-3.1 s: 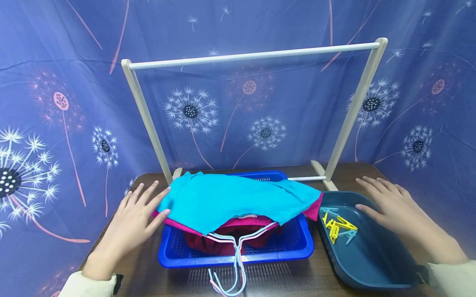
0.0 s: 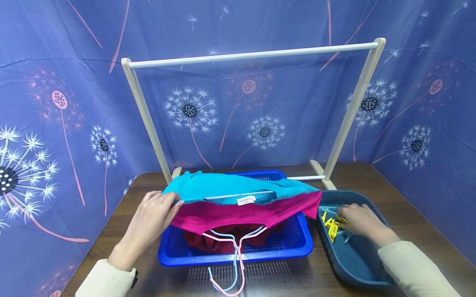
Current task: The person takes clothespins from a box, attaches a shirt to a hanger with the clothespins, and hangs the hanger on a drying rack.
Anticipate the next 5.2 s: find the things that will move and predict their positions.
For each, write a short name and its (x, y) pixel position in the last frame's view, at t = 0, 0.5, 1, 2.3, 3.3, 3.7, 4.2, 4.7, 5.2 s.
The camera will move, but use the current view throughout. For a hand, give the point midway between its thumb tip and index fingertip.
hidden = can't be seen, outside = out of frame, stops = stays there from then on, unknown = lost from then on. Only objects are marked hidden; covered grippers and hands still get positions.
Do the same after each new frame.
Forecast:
yellow clothespin: (342, 219) (348, 218) (349, 214) (330, 176) (302, 175) (297, 178) (293, 178) stops
left hand: (183, 204) (182, 198) (183, 197) (183, 193) stops
right hand: (344, 226) (352, 223) (355, 217) (341, 178) (312, 178) (306, 181) (301, 180) stops

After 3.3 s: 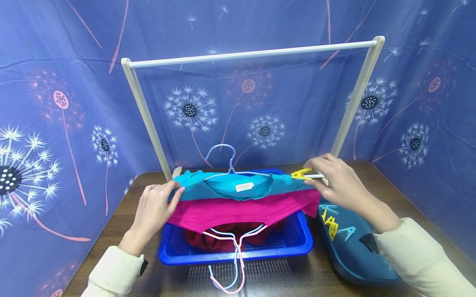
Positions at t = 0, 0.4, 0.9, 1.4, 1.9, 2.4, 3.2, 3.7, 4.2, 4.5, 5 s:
yellow clothespin: (301, 174) (296, 177) (293, 176) stops
left hand: (184, 191) (184, 191) (184, 192) (184, 192) (184, 192) (184, 191) (180, 193) (176, 194) stops
right hand: (311, 177) (305, 180) (300, 178) (299, 179) (298, 176) (309, 175) (340, 187) (340, 202) (339, 211) stops

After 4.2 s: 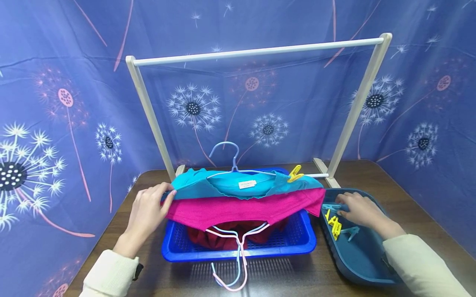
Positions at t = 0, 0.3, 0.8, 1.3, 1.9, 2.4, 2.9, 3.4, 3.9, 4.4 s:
light blue clothespin: (332, 208) (332, 208) (332, 208) (333, 209) (334, 209) (339, 207) (344, 204) (343, 195) (336, 188) (317, 186)
right hand: (344, 211) (343, 212) (345, 213) (347, 214) (347, 213) (349, 210) (353, 206) (355, 197) (350, 189) (331, 188)

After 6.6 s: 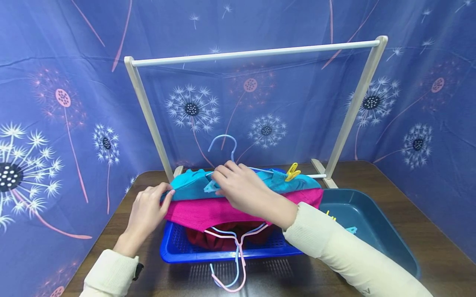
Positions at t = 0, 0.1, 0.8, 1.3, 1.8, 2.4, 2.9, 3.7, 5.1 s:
light blue clothespin: (211, 187) (209, 186) (198, 177) hidden hidden hidden hidden (192, 177) (192, 177)
right hand: (218, 186) (216, 184) (204, 172) (196, 170) (186, 172) (187, 176) (195, 178) (246, 173) (305, 177)

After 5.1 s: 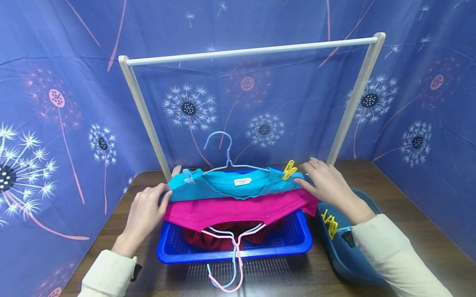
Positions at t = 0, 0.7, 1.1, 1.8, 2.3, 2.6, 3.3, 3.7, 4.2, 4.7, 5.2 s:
turquoise T-shirt on a blue hanger: (239, 185) (240, 184) (240, 181) (246, 166) (247, 160) (249, 154) (264, 144) (274, 136) (288, 134) (290, 135) (291, 138)
yellow clothespin: (289, 170) (289, 169) (292, 165) (302, 146) (306, 134) (309, 122) (327, 105) (342, 96) (358, 93) (356, 98) (354, 100)
light blue clothespin: (189, 177) (189, 175) (189, 171) (196, 145) (198, 129) (198, 118) (211, 96) (223, 81) (239, 73) (244, 77) (245, 81)
left hand: (172, 193) (171, 193) (171, 188) (176, 162) (177, 148) (177, 137) (188, 116) (198, 100) (211, 91) (217, 94) (220, 98)
right hand: (303, 176) (304, 181) (307, 175) (318, 157) (322, 143) (328, 131) (345, 115) (361, 107) (379, 108) (377, 111) (377, 112)

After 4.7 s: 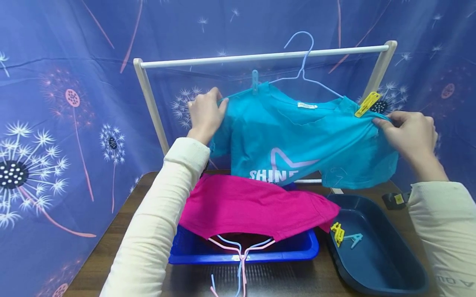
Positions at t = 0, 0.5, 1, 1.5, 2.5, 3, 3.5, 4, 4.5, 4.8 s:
turquoise T-shirt on a blue hanger: (299, 140) (300, 142) (300, 148) (297, 149) (293, 148) stops
yellow clothespin: (367, 104) (366, 106) (364, 111) (355, 117) (349, 119) stops
light blue clothespin: (255, 82) (255, 86) (256, 100) (254, 98) stops
left hand: (228, 97) (230, 101) (233, 120) (225, 140) (206, 170) (199, 188) (194, 207) (192, 217) (192, 224) (190, 222)
right hand: (388, 118) (388, 119) (388, 124) (375, 130) (392, 157) (375, 184) (363, 208) (361, 226) (358, 235) (359, 239)

